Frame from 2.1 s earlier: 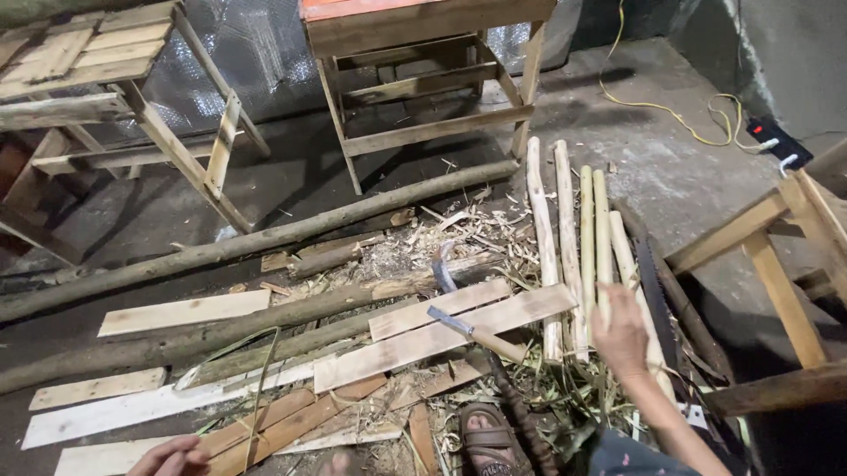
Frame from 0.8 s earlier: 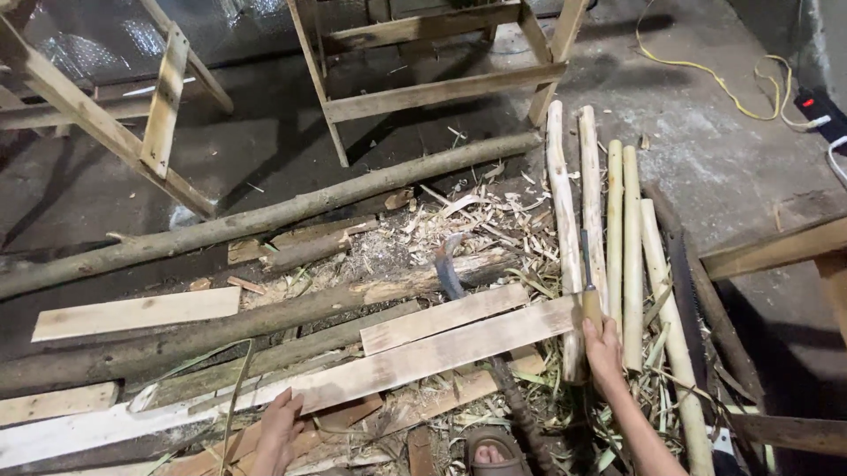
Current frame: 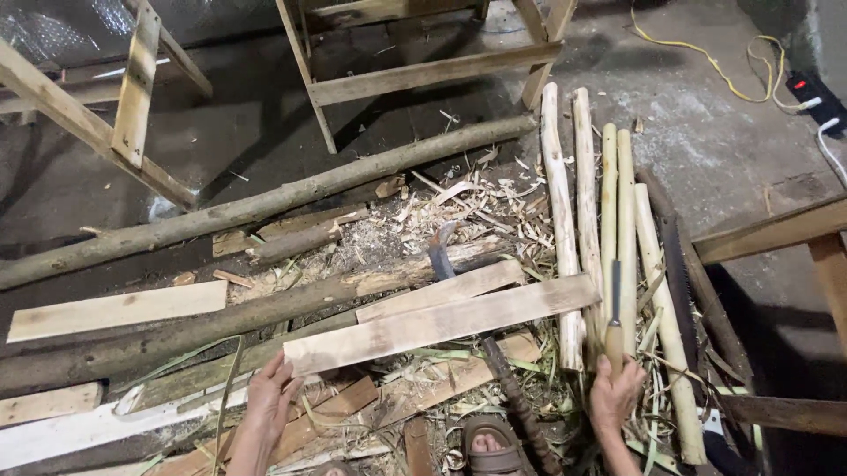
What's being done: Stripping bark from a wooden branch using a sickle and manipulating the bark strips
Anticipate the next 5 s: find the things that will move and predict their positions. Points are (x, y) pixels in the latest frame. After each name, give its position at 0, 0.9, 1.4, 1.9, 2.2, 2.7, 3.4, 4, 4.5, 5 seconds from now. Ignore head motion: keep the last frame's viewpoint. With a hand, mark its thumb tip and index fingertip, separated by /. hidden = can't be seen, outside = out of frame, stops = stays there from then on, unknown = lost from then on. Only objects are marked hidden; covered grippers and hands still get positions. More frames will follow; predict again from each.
small knife with wooden handle: (614, 321) (627, 343) (627, 342) (625, 343) (626, 338) (611, 337) stops
long pale wooden plank: (441, 324) (443, 336) (437, 341) (433, 338) (436, 334) (445, 336) (511, 307) (483, 315) (418, 338) (407, 324)
short pale wooden plank: (439, 292) (439, 292) (439, 292) (439, 292) (439, 292) (439, 292) (439, 292) (414, 305) (347, 341) (343, 326)
left hand: (291, 366)/(283, 352) (291, 392)/(289, 382) (291, 398)/(288, 389) (281, 389)/(282, 380) (288, 392)/(283, 381) (294, 388)/(288, 373) (352, 345)/(351, 338) (335, 346)/(336, 341) (263, 394)/(264, 389) (258, 381)/(248, 370)
right hand: (604, 357)/(615, 359) (609, 368)/(628, 375) (607, 368)/(625, 375) (616, 371)/(632, 373) (615, 354)/(617, 353) (525, 316)/(526, 326) (585, 296)/(578, 294) (560, 302)/(557, 300) (503, 317)/(498, 318) (501, 342)/(503, 346)

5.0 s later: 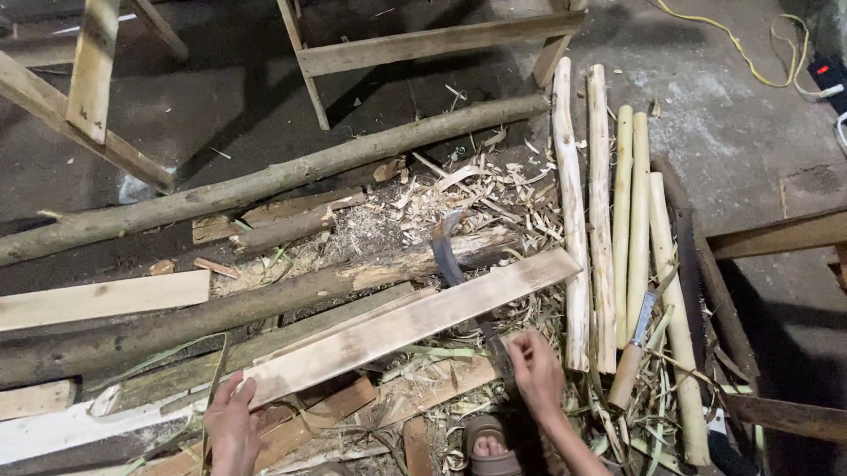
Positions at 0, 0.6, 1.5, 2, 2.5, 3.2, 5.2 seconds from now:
short pale wooden plank: (344, 325) (343, 322) (310, 375) (305, 388) (305, 388) (305, 388) hidden
thin green bark strip: hidden (445, 348) (424, 368) (549, 408) (542, 363) (481, 355) hidden
left hand: (255, 387)/(243, 374) (252, 385)/(241, 370) (230, 373)/(225, 359) (244, 379)/(238, 365) (412, 410)/(417, 373) (311, 431)/(312, 433) unknown
right hand: (512, 344)/(513, 347) (531, 365)/(533, 345) (464, 381)/(469, 388) (805, 442)/(756, 422) (680, 339)/(678, 335) (696, 305)/(697, 304) outside/(650, 472)

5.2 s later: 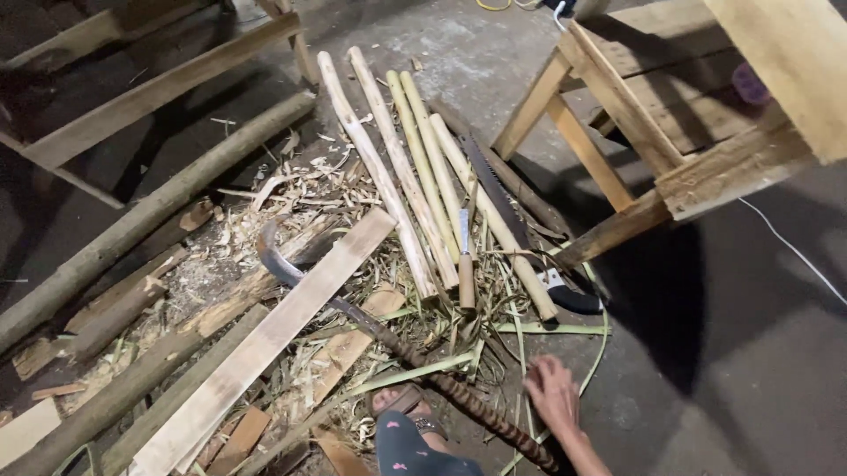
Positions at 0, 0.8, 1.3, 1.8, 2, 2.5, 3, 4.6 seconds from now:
long curved bark strip: (592, 370) (697, 241) (249, 419) (266, 367) (264, 349) (276, 347) (284, 342) (307, 423)
right hand: (529, 377)/(539, 356) (706, 228)/(709, 217) (305, 391)/(306, 389) (367, 274)/(379, 283) (356, 266)/(351, 255) (359, 267)/(371, 265) (394, 242)/(397, 230) (429, 300)/(427, 286)

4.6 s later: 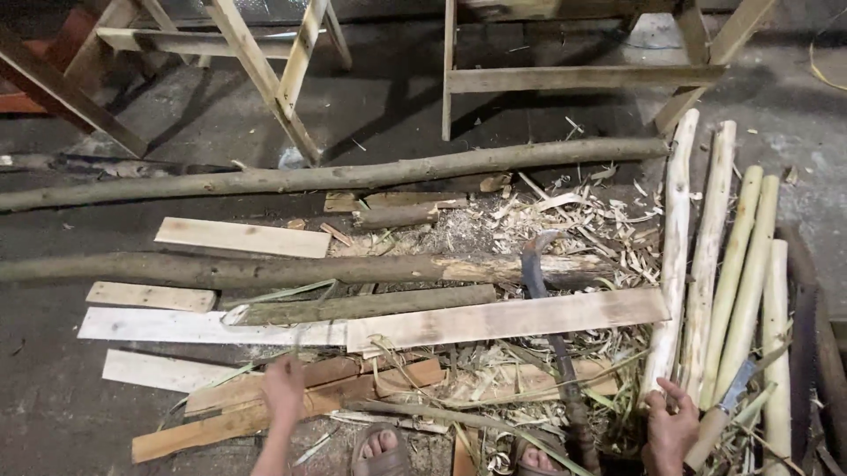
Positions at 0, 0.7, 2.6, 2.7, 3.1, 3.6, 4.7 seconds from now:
left hand: (296, 360)/(303, 359) (403, 399)/(403, 378) unknown
right hand: (651, 398)/(658, 383) (459, 473)/(451, 472) outside outside outside outside outside

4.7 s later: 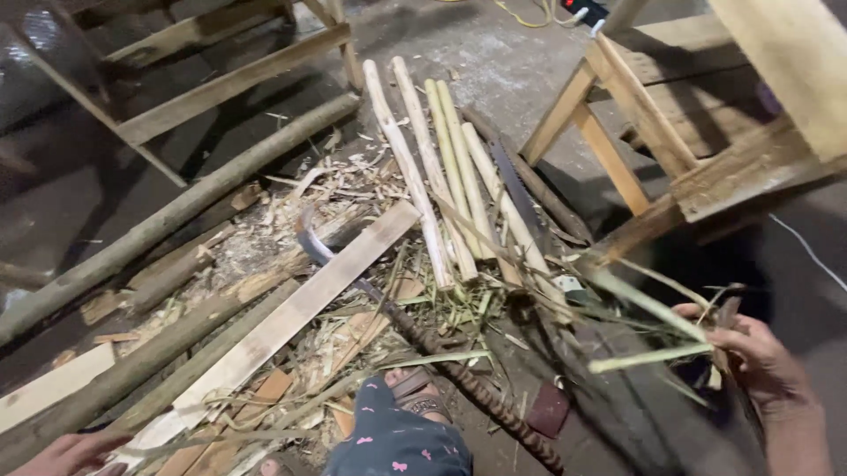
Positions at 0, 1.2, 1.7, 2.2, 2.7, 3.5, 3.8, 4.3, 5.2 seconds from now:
wide olive-brown bark strip: (635, 301) (458, 143) (267, 349) (285, 316) (313, 327) (311, 331) (320, 334) (332, 356) (333, 393)
left hand: (124, 467)/(134, 437) (165, 440)/(155, 381) (175, 420)/(188, 418) (151, 418)/(161, 419) (189, 419)/(193, 414) (180, 426)/(180, 423) (207, 413)/(196, 417) (224, 428)/(219, 429) outside/(198, 474)
right hand: (705, 342)/(682, 315) (547, 176)/(528, 174) (362, 287)/(370, 285) (421, 236)/(430, 236) (429, 238)/(440, 221) (420, 234)/(429, 218) (415, 237)/(427, 218) (411, 249)/(425, 234) (418, 305)/(418, 302)

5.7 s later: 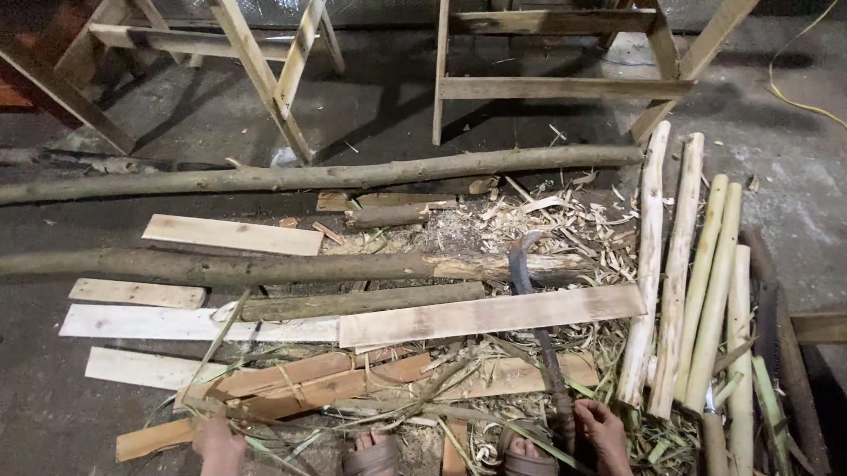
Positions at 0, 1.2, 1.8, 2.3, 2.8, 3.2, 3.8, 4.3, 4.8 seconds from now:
long-handled sickle: (552, 364) (540, 363) (541, 364) (549, 356) (591, 336) stops
stiff brown bark strip: hidden hidden hidden (363, 347) (392, 344) (392, 341) (393, 339) (385, 341) (378, 356)
long bright green bark strip: hidden hidden hidden hidden hidden (490, 390) (586, 396) (784, 425) (542, 331)
left hand: (215, 407)/(214, 411) (183, 390)/(193, 389) (227, 325)/(273, 338) (323, 368)/(333, 375) (326, 380)/(336, 373) (333, 368)/(333, 369) (340, 371)/(348, 368) (326, 375)/(333, 368) (333, 365)/(320, 349)
right hand: (579, 409)/(577, 405) (547, 411)/(552, 406) (552, 413)/(557, 408) (552, 410)/(562, 401) (554, 387)/(552, 368) (534, 385)/(536, 380) (647, 390)/(643, 392) outside (635, 327)/(636, 325)

